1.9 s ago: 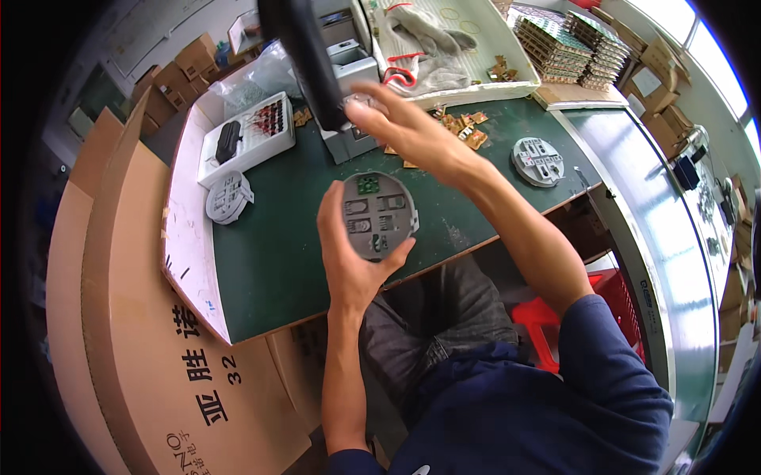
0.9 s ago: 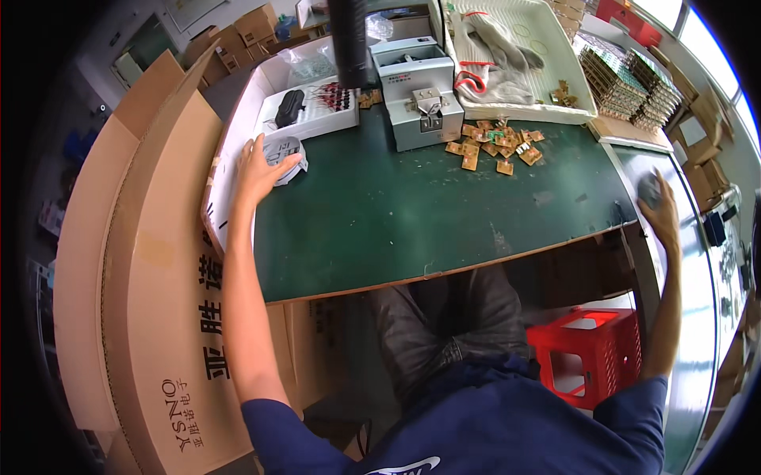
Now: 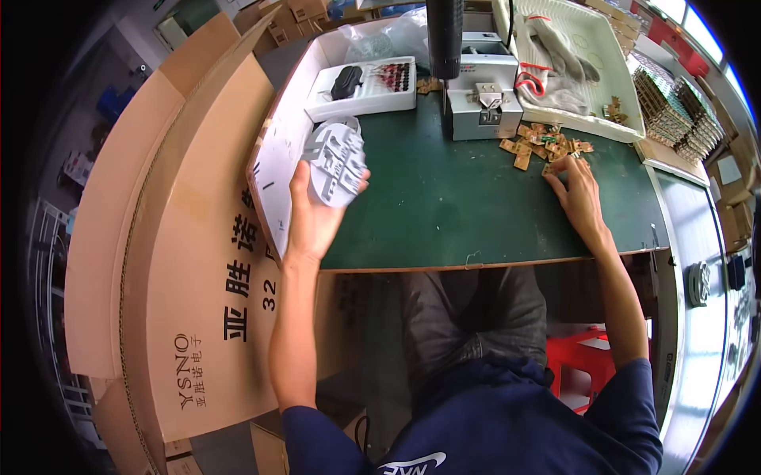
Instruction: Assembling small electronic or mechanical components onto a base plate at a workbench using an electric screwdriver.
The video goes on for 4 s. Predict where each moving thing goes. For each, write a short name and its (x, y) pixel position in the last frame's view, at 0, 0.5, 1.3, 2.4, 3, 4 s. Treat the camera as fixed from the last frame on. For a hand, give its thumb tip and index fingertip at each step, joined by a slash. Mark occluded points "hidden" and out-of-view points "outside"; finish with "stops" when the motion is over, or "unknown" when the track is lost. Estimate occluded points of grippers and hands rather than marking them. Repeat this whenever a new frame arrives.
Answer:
round grey base plate: (335, 164) (404, 190) (449, 189) (490, 207) stops
small green and tan circuit board: (551, 170) (565, 175) (564, 179) (520, 204) (522, 204) (527, 201)
left hand: (302, 158)/(340, 138) (352, 166)/(423, 164) (423, 163)/(458, 171) (512, 212)/(509, 202) (515, 220)/(511, 209) (486, 211)/(482, 194)
right hand: (550, 175)/(556, 165) (566, 170)/(561, 155) (562, 182)/(554, 166) (521, 219)/(511, 198) (523, 219)/(514, 194) (537, 211)/(517, 186)

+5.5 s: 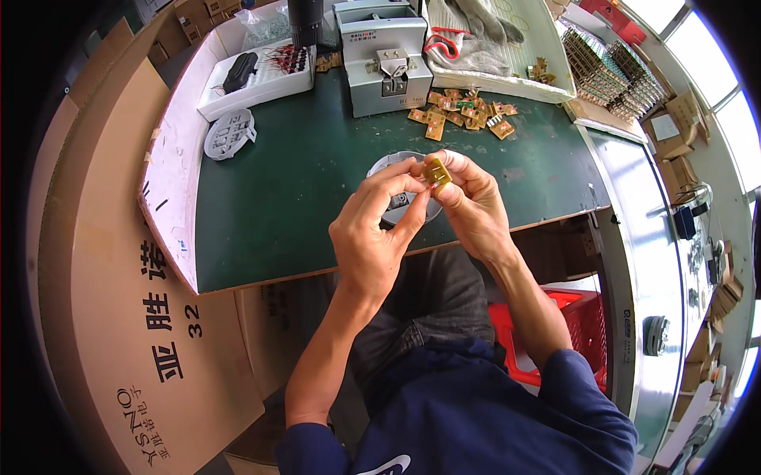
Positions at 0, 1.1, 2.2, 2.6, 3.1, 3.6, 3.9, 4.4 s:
black electric screwdriver: (306, 20) (306, 20) (410, 7) (414, 29) (425, 59) (405, 63) (406, 60) outside
small green and tan circuit board: (436, 173) (395, 165) stops
left hand: (419, 194)/(415, 184) (434, 222)/(383, 154) (430, 222)/(384, 167) stops
right hand: (440, 191)/(425, 159) (419, 178)/(404, 154) outside outside/(392, 9) (381, 55)/(381, 28) (357, 74)/(366, 59) (356, 72)/(362, 55) (404, 63)/(384, 46)

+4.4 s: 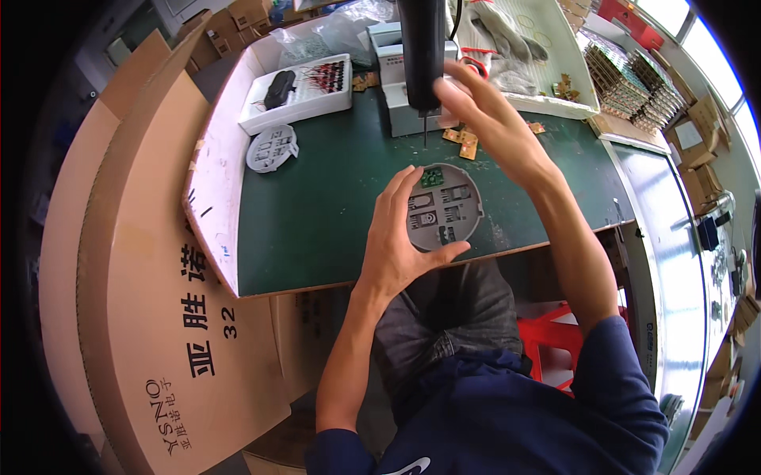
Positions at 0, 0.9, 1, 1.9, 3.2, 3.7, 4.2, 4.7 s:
round grey base plate: (442, 208) (592, 179) stops
round grey base plate: (271, 148) (275, 144) (285, 146) (344, 190) (442, 205) stops
small green and tan circuit board: hidden hidden hidden (481, 160) (476, 184) (480, 202) (483, 215) (446, 178)
left hand: (462, 244)/(417, 169) (292, 152)/(268, 134) (299, 154)/(274, 137) (279, 166)/(356, 154) (462, 194)/(456, 179) (468, 209)/(466, 199) (460, 215)/(462, 205) (454, 238)/(408, 167)
right hand: (441, 89)/(420, 71) (552, 167)/(552, 135) (508, 168)/(501, 142) (485, 165)/(487, 154) (484, 191)/(466, 162) (482, 215)/(470, 189) (483, 226)/(469, 197) (456, 186)/(448, 162)

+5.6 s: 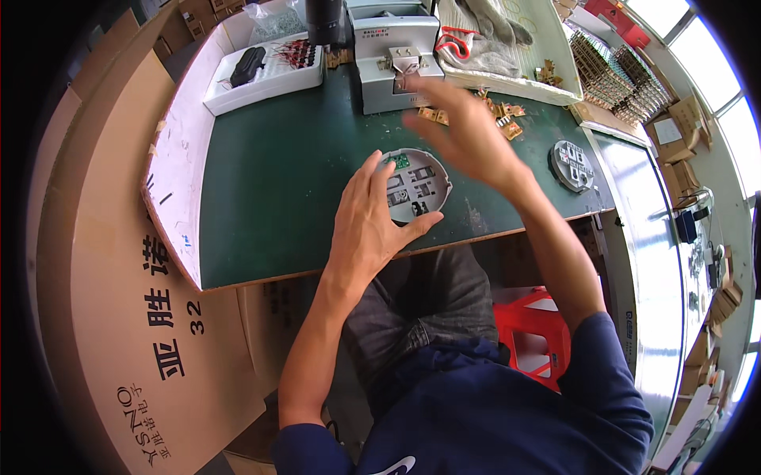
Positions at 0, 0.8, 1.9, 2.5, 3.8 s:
black electric screwdriver: (325, 21) (433, 8) (422, 49) (415, 54) outside
round grey base plate: (414, 185) (414, 186) (414, 186) hidden (437, 199)
right hand: (409, 120)/(403, 90) outside (379, 51)/(377, 22) (371, 57)/(375, 39) (462, 132)/(396, 158)

